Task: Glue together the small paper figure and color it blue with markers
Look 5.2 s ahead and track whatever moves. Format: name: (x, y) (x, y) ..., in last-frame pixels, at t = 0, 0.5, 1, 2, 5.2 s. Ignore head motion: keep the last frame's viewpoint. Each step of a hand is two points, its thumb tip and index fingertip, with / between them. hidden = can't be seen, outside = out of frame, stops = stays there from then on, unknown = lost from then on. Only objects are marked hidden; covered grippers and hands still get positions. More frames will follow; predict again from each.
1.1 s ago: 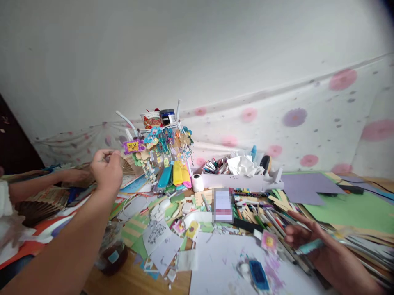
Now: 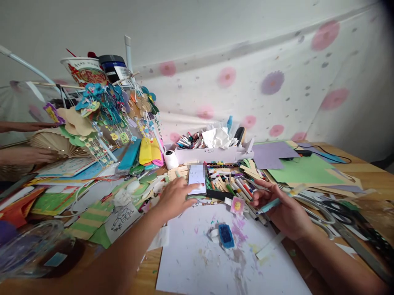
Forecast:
light blue and yellow marker: (278, 201) (281, 200) (283, 199) (279, 202) (285, 205)
smartphone: (197, 179) (195, 171) (184, 182) (188, 178) (188, 178)
left hand: (190, 198)/(191, 186) (197, 179)/(197, 174) (206, 171)/(205, 166) (138, 165)/(140, 161) (181, 163)/(178, 158)

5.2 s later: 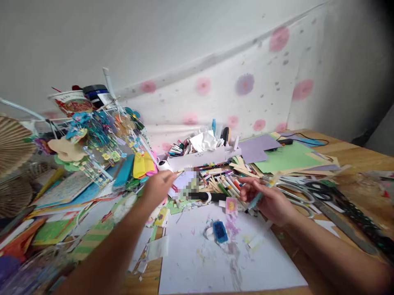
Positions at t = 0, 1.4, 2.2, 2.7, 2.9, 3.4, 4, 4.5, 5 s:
light blue and yellow marker: (262, 193) (261, 194) hidden hidden hidden (258, 194) (254, 195) (236, 195) (242, 205)
small pale paper strip ornament: (179, 173) hidden outside (13, 128) (16, 129) (10, 130) hidden hidden hidden

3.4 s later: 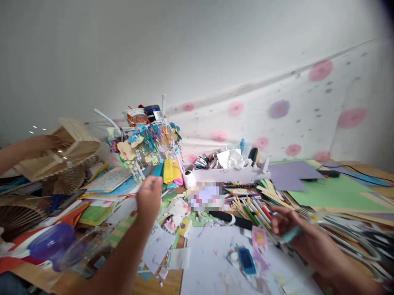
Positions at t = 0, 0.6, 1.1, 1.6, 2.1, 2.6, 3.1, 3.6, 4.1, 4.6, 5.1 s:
light blue and yellow marker: (300, 227) (294, 227) (273, 222) (279, 235) (277, 238) (277, 236) (276, 236) (280, 233) (282, 231) (279, 238) (274, 242)
small blue and white paper figure: (246, 261) (246, 261) (246, 261) (249, 259) (250, 262) (250, 262) (249, 263) (246, 262) (242, 258) (234, 247) (241, 238)
left hand: (163, 178)/(161, 178) (218, 211)/(229, 221) (224, 221)/(227, 228) (240, 269)/(240, 246) (247, 274)/(241, 253) (244, 272)/(242, 253) (243, 271)/(245, 253) (233, 265)/(243, 241) (241, 267)/(238, 251) (231, 252)/(232, 245) (234, 245)/(236, 233)
right hand: (290, 208)/(271, 209) (286, 211)/(272, 220) (257, 218)/(259, 223) (258, 237)/(269, 243) (257, 242)/(268, 246) (257, 236)/(268, 243) (256, 234)/(265, 241) (258, 227)/(269, 237) (260, 225)/(269, 232) (256, 236)/(267, 240) (253, 243)/(249, 220)

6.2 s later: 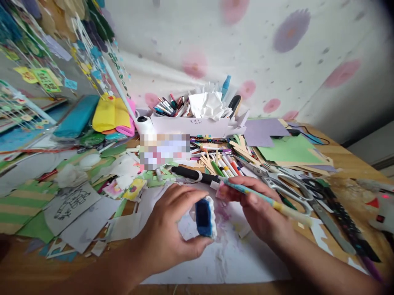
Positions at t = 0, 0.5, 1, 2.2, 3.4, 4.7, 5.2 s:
light blue and yellow marker: (265, 201) (276, 217) (276, 227) (276, 223) (286, 225) (295, 242) (293, 228)
small blue and white paper figure: (205, 218) (205, 223) (205, 223) (204, 225) (202, 228) (203, 233) (203, 236)
left hand: (199, 230)/(210, 198) (199, 233)/(210, 204) (201, 236)/(210, 205) (198, 236)/(209, 207) (194, 241)/(214, 206) (208, 271)/(216, 220) (207, 275)/(217, 219)
right hand: (247, 201)/(233, 186) (251, 216)/(254, 214) (252, 229)/(255, 227) (246, 222)/(253, 226) (249, 221)/(261, 227) (260, 238)/(262, 239) (262, 232)/(266, 229)

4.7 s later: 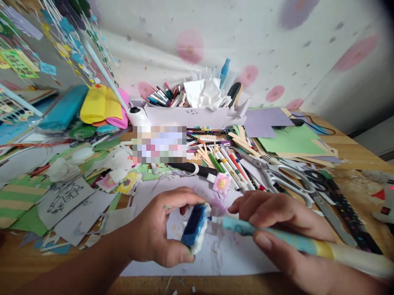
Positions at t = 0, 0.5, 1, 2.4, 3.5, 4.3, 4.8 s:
light blue and yellow marker: (295, 243) (293, 225) (281, 214) (305, 234) (302, 229) (299, 241) (300, 258)
small blue and white paper figure: (196, 228) (195, 231) (197, 232) (196, 233) (196, 232) (195, 231) (195, 220)
left hand: (199, 268)/(210, 214) (198, 272)/(210, 213) (190, 248)/(212, 208) (196, 279)/(210, 216) (193, 279)/(210, 224) (191, 274)/(209, 218) (197, 244)/(205, 201)
right hand: (254, 237)/(256, 238) (258, 229)/(262, 227) (253, 216)/(257, 217) (253, 231)/(261, 234) (264, 230)/(265, 231) (257, 228)/(260, 228) (245, 247)/(247, 248)

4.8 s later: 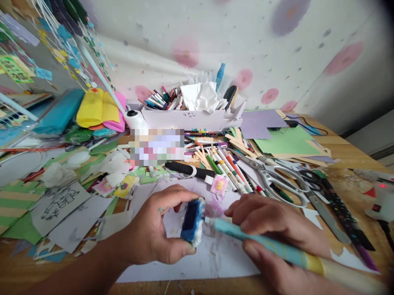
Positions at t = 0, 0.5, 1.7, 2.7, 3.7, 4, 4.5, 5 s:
light blue and yellow marker: (292, 256) (282, 252) (295, 247) (301, 253) (285, 227) (284, 225) (286, 239) (300, 256)
small blue and white paper figure: (193, 222) (191, 222) (195, 224) (198, 229) (199, 235) (200, 235) (199, 237) (200, 232)
left hand: (195, 247)/(202, 203) (193, 246)/(200, 200) (198, 251)/(206, 204) (192, 266)/(211, 209) (192, 288)/(215, 211) (194, 284)/(215, 209) (197, 290)/(217, 213) (203, 270)/(212, 213)
right hand: (241, 248)/(243, 248) (239, 246)/(231, 242) (230, 244)/(233, 239) (234, 254)/(240, 241) (238, 244)/(243, 234) (237, 242)/(242, 235) (234, 261)/(242, 247) (232, 258)/(236, 256)

